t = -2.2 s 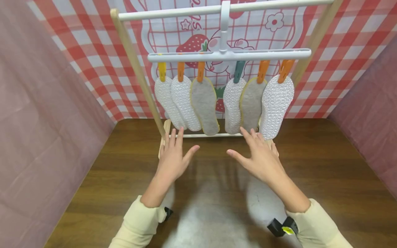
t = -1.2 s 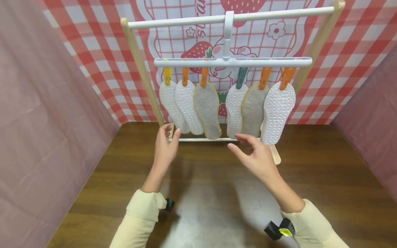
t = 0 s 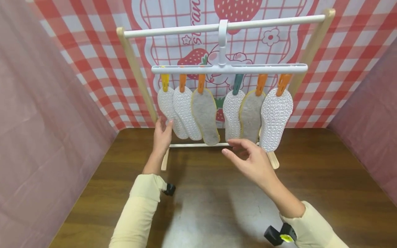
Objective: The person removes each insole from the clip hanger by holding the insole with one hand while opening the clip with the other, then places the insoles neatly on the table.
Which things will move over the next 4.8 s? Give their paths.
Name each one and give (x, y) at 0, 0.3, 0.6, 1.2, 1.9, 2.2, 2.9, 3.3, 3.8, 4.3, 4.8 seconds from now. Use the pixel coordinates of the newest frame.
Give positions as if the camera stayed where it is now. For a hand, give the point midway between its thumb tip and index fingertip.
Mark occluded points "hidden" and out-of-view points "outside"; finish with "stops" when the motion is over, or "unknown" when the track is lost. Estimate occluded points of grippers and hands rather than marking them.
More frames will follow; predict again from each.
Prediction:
white textured insole: (168, 112) (168, 110) (167, 111) (165, 122) (167, 130) (167, 132) (169, 139) (174, 147) (178, 153) (179, 156) (179, 156)
left hand: (170, 118) (171, 115) (170, 117) (167, 124) (168, 134) (168, 137) (170, 143) (172, 149) (175, 155) (177, 158) (176, 159)
right hand: (229, 146) (229, 146) (226, 143) (222, 143) (214, 141) (207, 138) (190, 127) (183, 116) (181, 108) (177, 107) (176, 106)

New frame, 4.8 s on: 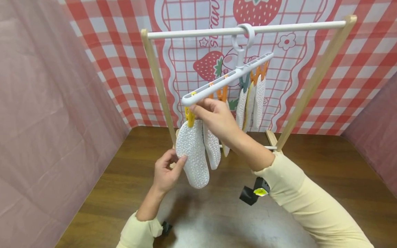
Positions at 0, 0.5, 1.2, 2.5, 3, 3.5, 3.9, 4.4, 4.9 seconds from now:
white textured insole: (193, 154) (192, 154) (187, 158) (173, 176) (174, 187) (173, 189) (173, 193) (173, 197) (173, 200)
left hand: (189, 157) (188, 157) (181, 158) (169, 165) (173, 172) (173, 174) (173, 176) (174, 180) (174, 182)

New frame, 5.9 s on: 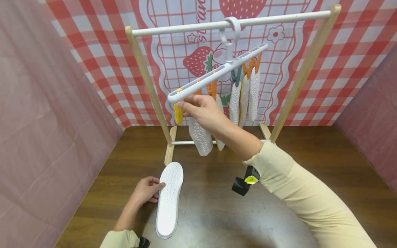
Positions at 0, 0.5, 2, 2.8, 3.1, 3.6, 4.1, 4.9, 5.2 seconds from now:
left hand: (166, 184) (165, 183) (161, 178) (162, 167) (165, 163) (167, 158) (165, 160) (170, 152) (174, 150)
right hand: (181, 102) (180, 101) (198, 96) (201, 94) (201, 93) (198, 91) (195, 89) stops

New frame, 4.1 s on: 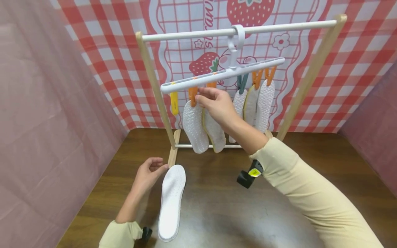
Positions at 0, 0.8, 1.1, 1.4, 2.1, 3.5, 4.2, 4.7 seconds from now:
white textured insole: (195, 127) (195, 127) (195, 127) (195, 127) (195, 127) (197, 133) (199, 138) (198, 140)
left hand: (169, 162) (175, 155) (178, 152) (181, 150) (190, 141) (196, 138) (196, 143) (195, 144)

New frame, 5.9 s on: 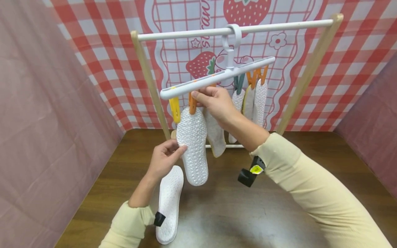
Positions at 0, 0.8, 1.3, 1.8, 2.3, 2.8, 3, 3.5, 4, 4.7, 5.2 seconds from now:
white textured insole: (193, 146) (191, 155) (191, 163) (191, 167) (191, 168) (192, 172) (192, 174) (196, 185) (197, 190) (200, 198) (200, 199)
left hand: (189, 148) (186, 156) (187, 163) (188, 165) (187, 166) (188, 169) (189, 171) (192, 180) (194, 184) (198, 188) (198, 187)
right hand: (195, 94) (195, 92) (195, 91) (196, 93) (206, 95) (218, 91) (219, 90) (214, 88) (212, 88) (210, 87) (208, 87)

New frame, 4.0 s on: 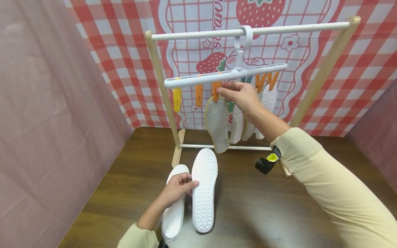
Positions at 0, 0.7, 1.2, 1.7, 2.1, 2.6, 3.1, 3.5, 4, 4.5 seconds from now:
white textured insole: (204, 189) (206, 197) (206, 199) (206, 200) (206, 202) (206, 202) (207, 202) stops

